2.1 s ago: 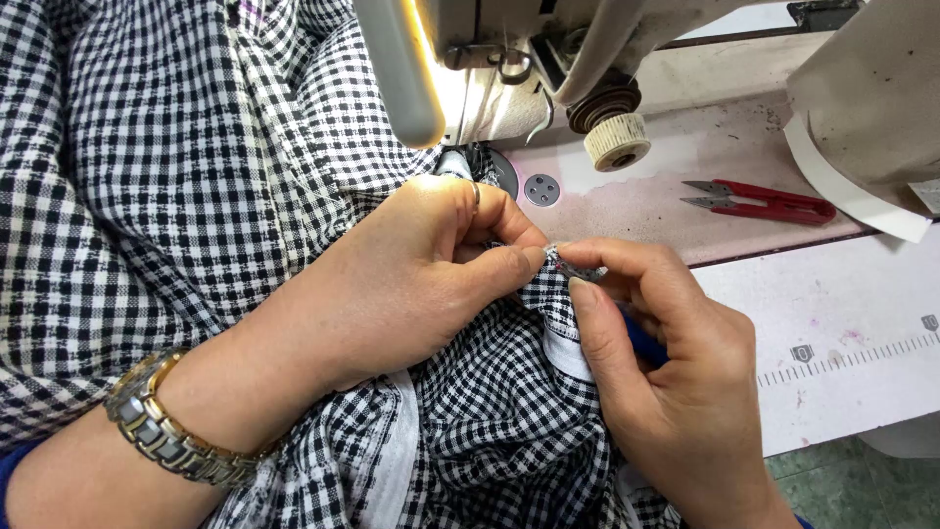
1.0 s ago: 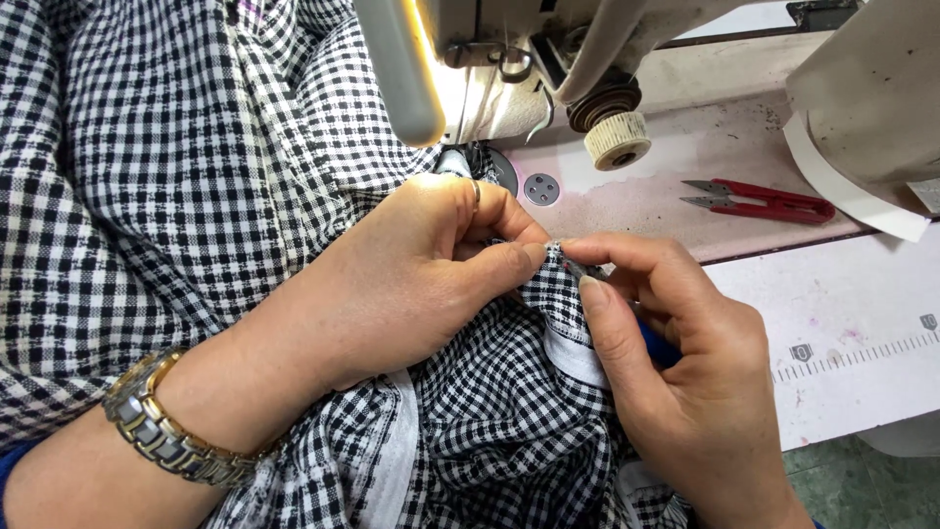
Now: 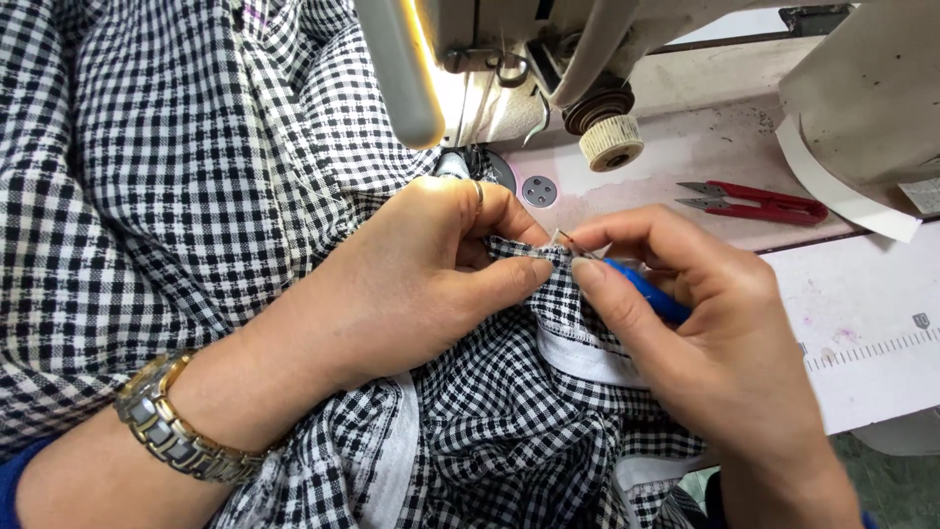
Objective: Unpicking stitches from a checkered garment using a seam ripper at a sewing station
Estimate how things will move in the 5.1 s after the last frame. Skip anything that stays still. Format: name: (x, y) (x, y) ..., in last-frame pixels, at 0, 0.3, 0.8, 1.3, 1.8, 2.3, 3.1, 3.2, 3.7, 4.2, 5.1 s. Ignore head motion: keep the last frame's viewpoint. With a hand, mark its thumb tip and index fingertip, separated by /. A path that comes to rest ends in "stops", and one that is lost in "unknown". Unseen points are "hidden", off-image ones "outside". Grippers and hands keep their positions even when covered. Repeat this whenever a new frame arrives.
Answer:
blue seam ripper: (640, 288) (658, 261) (654, 233) (618, 234) (726, 218) (645, 237) (876, 235) (826, 250) (910, 292) outside outside
black-and-white checkered garment: (275, 238) (270, 243) (265, 243) (272, 242) (287, 238) (285, 240) (299, 250) (302, 256) (402, 316) stops
small wad of white thread: hidden hidden (560, 243) hidden hidden hidden hidden hidden (786, 319) (773, 302) hidden
left hand: (551, 269)/(549, 274) (545, 276)/(547, 264) (534, 290)/(530, 230) (537, 299)/(533, 240) (536, 302)/(542, 240) (525, 303)/(539, 242) (550, 280)/(545, 278) (547, 277)/(546, 271) (687, 354)/(647, 296) (764, 308)/(742, 300) (910, 340)/(872, 362)
right hand: (579, 271)/(568, 249) (581, 263)/(579, 239) (589, 220)/(596, 240) (566, 236)/(569, 260) (660, 215)/(681, 237) (600, 227)/(601, 248) (794, 237)/(774, 242) (767, 245)/(754, 267) (847, 268)/(806, 306) outside/(822, 277) outside/(851, 294)

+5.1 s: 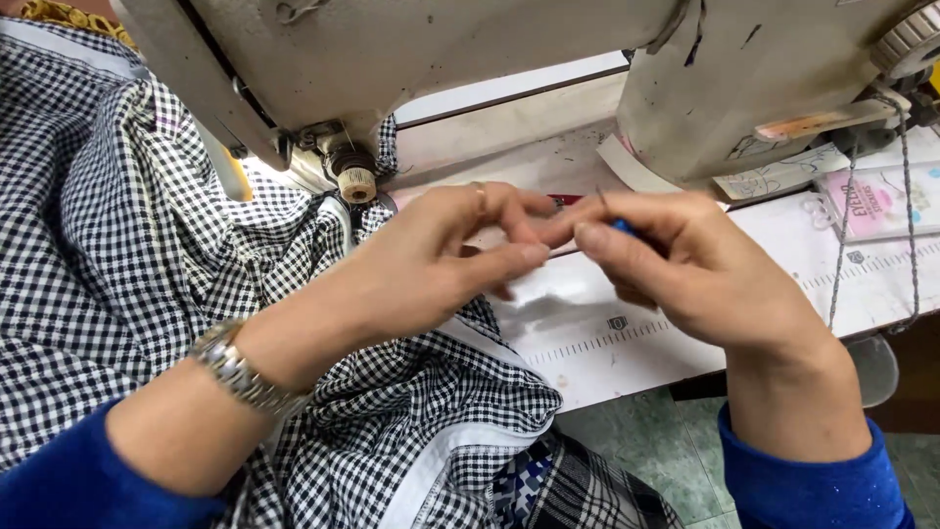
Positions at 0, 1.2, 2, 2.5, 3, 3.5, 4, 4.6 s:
blue seam ripper: (621, 228) (628, 191) (628, 191) (628, 191) (628, 193) (606, 253) (595, 269) (627, 288)
red thread snips: (566, 201) (575, 234) (590, 264) (628, 284) stops
small wad of white thread: hidden hidden (530, 254) (535, 261) (546, 250) (558, 259) (560, 258) (551, 266)
left hand: (543, 256)/(528, 276) (466, 251)/(453, 266) (526, 244)/(519, 249) (536, 251)/(542, 241) (551, 246)/(562, 240) (552, 259)/(554, 270) (551, 251)/(569, 242) (554, 251)/(560, 249)
right hand: (580, 234)/(541, 241) (584, 251)/(540, 205) (554, 276)/(555, 254) (664, 210)/(655, 199) (624, 200)/(616, 176) (616, 267)/(582, 239) (607, 281)/(575, 254) (616, 293)/(609, 273)

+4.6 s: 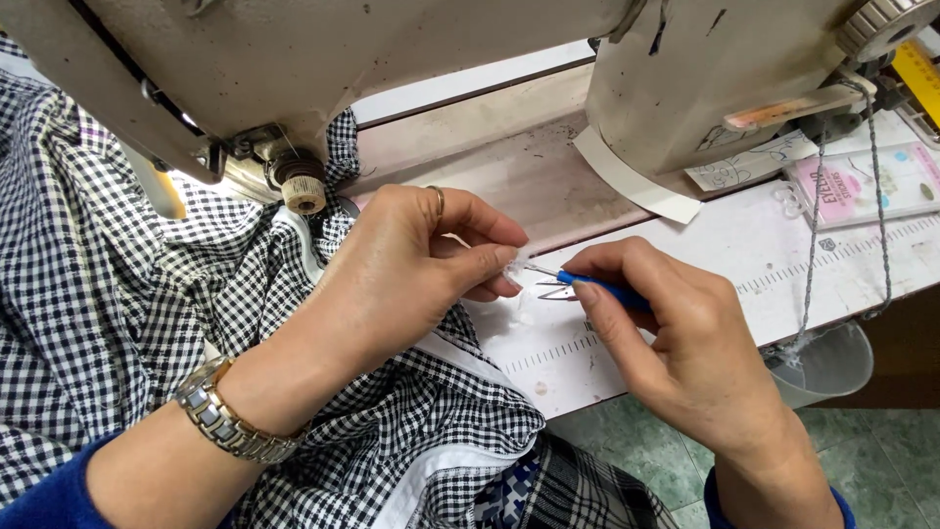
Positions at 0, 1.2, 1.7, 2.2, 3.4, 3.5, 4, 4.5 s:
blue seam ripper: (595, 287) (672, 258) (910, 376) outside (553, 335) (566, 369) (548, 301) (559, 387)
black-and-white checkered garment: (206, 294) (206, 294) (206, 294) (206, 294) (184, 321) (180, 327) (186, 333) (201, 328)
small wad of white thread: (515, 267) (651, 229) (863, 361) (858, 319) hidden hidden hidden hidden
left hand: (517, 252)/(524, 250) (548, 361)/(603, 320) (530, 380)/(568, 370) (512, 374)/(555, 369) (362, 446)/(351, 446) (364, 412)/(359, 391) (303, 435)/(363, 393) (422, 383)/(438, 364)
right hand: (583, 292)/(576, 272) (687, 267)/(667, 241) (933, 379)/(889, 374) (922, 296)/(939, 312) (549, 345)/(530, 344) (512, 392)/(514, 342) (516, 305)/(513, 309) (503, 397)/(514, 440)

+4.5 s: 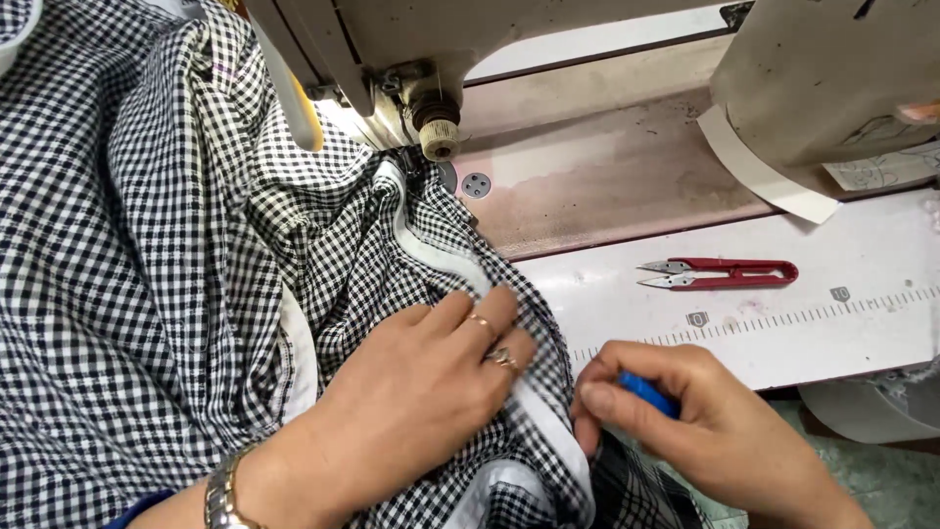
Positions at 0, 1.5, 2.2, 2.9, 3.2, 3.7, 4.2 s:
blue seam ripper: (643, 391) (530, 256) (542, 263) (526, 249) (506, 238) (510, 215) (512, 216)
left hand: (491, 364)/(510, 347) (474, 368)/(517, 318) (471, 335)/(485, 301) (473, 342)/(482, 293) (475, 373)/(476, 275) (475, 348)/(489, 278) (479, 348)/(492, 281)
right hand: (577, 392)/(584, 439) (503, 263)/(514, 271) (526, 269)/(509, 286) (499, 262)/(482, 251) (467, 248)/(434, 241) (478, 232)/(469, 228) (486, 228)/(482, 233)

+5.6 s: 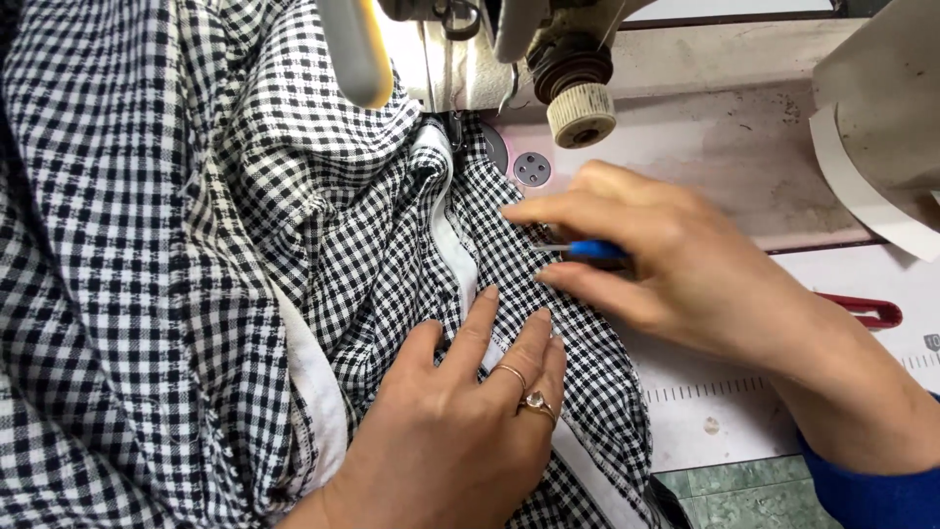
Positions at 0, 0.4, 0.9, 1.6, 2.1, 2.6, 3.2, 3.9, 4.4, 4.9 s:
blue seam ripper: (592, 251) (606, 270) (617, 301) (676, 525) (643, 348) (583, 303) (647, 299) (604, 320) (839, 372) (693, 352)
black-and-white checkered garment: (282, 273) (279, 282) (276, 287) (300, 335) (285, 319) (281, 318) (278, 320) (277, 326) (304, 333) (303, 313)
left hand: (540, 388)/(558, 354) (538, 382)/(551, 365) (532, 399)/(544, 391) (592, 348)/(534, 390) (500, 356)/(499, 341) (483, 362)/(493, 336) (479, 362)/(490, 340) (505, 362)/(483, 369) (573, 412)/(578, 362) (582, 465)/(573, 385)
right hand: (544, 280)/(503, 213) (557, 279)/(569, 280) (566, 298)/(590, 314) (568, 499)/(541, 434) (588, 332)/(537, 301) (525, 293)/(539, 303) (570, 279)/(568, 300) (542, 312)/(543, 321) (745, 362)/(750, 375) (633, 365)/(604, 335)

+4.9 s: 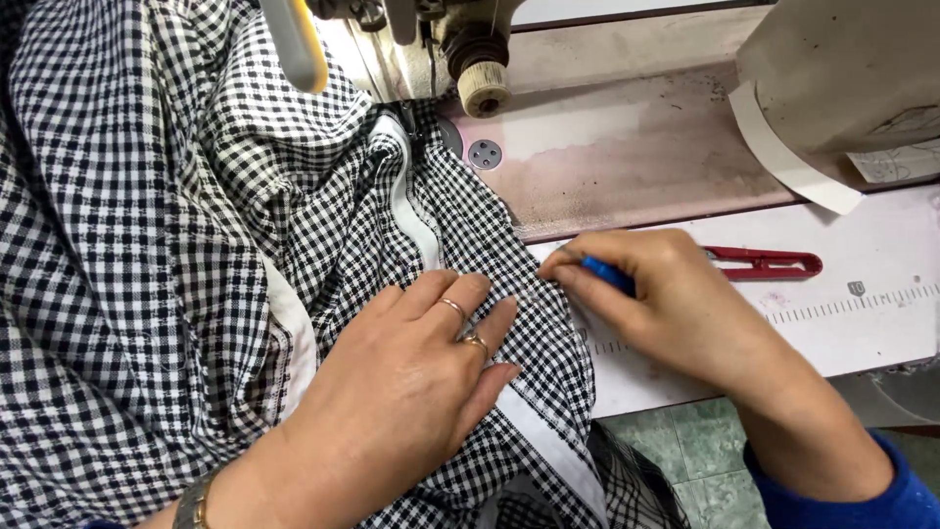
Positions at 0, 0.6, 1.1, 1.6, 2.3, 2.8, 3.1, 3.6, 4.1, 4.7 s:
blue seam ripper: (604, 272) (525, 246) (609, 231) (548, 239) (595, 253) (578, 245) (590, 284) (601, 288) (688, 315) (621, 422)
black-and-white checkered garment: (276, 257) (267, 260) (270, 265) (272, 266) (274, 265) (275, 266) (274, 265) (271, 278) (274, 276) (281, 289)
left hand: (520, 371)/(510, 309) (515, 368)/(502, 305) (515, 368)/(509, 300) (514, 367)/(510, 299) (513, 365)/(510, 269) (512, 367)/(510, 268) (512, 368)/(503, 265) (518, 368)/(504, 279) (515, 368)/(505, 284) (550, 320)/(517, 346)
right hand: (558, 289)/(535, 268) (514, 268)/(513, 265) (559, 263)/(560, 258) (510, 256)/(518, 258) (551, 275)/(570, 276) (537, 273)/(555, 277) (556, 298)/(575, 308) (552, 308)/(555, 302) (643, 314)/(649, 325) (566, 412)/(575, 413)

